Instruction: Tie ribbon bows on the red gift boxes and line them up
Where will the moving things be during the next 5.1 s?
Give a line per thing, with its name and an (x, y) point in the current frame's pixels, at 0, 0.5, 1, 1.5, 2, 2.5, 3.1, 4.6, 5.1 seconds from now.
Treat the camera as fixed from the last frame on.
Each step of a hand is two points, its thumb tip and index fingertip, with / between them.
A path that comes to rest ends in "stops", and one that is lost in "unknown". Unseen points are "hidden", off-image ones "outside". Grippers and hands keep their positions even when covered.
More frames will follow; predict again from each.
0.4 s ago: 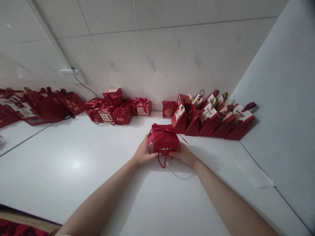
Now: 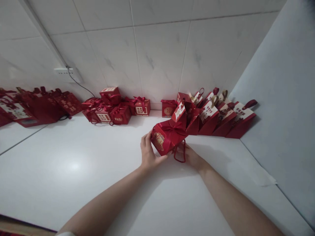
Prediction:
left hand: (169, 151)/(153, 130) (164, 146)/(160, 131) (163, 148)/(163, 132) (167, 152)/(160, 132) (158, 139)/(160, 130) (150, 133)/(152, 128) (156, 136)/(158, 131) (151, 134)/(157, 132) (151, 134)/(156, 134)
right hand: (175, 147)/(170, 142) (176, 145)/(173, 136) (176, 146)/(172, 133) (176, 150)/(172, 137) (176, 143)/(173, 130) (173, 144)/(173, 129) (173, 140)/(175, 137) (172, 144)/(172, 130) (174, 143)/(172, 130)

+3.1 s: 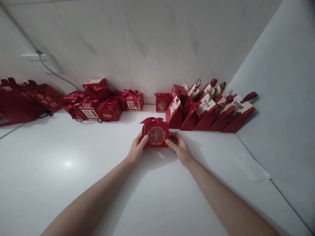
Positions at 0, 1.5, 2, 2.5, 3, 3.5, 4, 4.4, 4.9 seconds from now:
red gift box with ribbon bow and gold emblem: (156, 133) (155, 134) (155, 134) (150, 130) (155, 132) (145, 127) (149, 128) stops
left hand: (148, 136)/(151, 129) (142, 134)/(150, 130) (143, 134)/(149, 133) (136, 131)/(148, 134) (141, 133)/(153, 133) (136, 130)/(152, 130) (137, 129)/(155, 134) (139, 131)/(154, 136) (140, 131)/(155, 139)
right hand: (167, 140)/(169, 136) (166, 144)/(166, 128) (168, 143)/(166, 128) (170, 141)/(163, 133) (168, 144)/(169, 124) (174, 139)/(164, 130) (172, 142)/(162, 134) (171, 142)/(161, 138) (169, 143)/(161, 140)

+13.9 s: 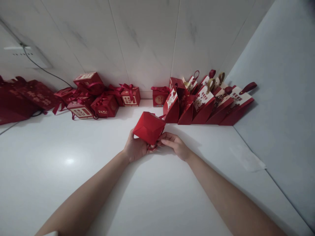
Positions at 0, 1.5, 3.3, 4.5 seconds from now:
red gift box with ribbon bow and gold emblem: (149, 128) (152, 126) (161, 134) (156, 130)
left hand: (138, 127)/(155, 137) (155, 144)/(136, 119) (159, 151)/(155, 129) (159, 149)/(152, 129)
right hand: (161, 140)/(160, 140) (172, 129)/(167, 119) unknown

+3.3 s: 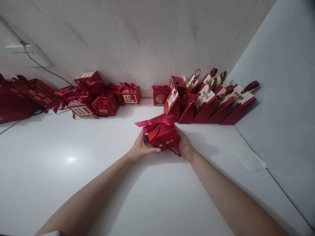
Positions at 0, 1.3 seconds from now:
red gift box with ribbon bow and gold emblem: (162, 133) (157, 129)

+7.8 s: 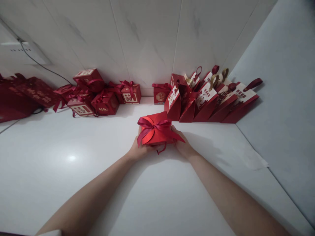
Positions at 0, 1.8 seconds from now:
red gift box with ribbon bow and gold emblem: (157, 130) (167, 138)
left hand: (159, 147)/(153, 133) (160, 151)/(151, 121)

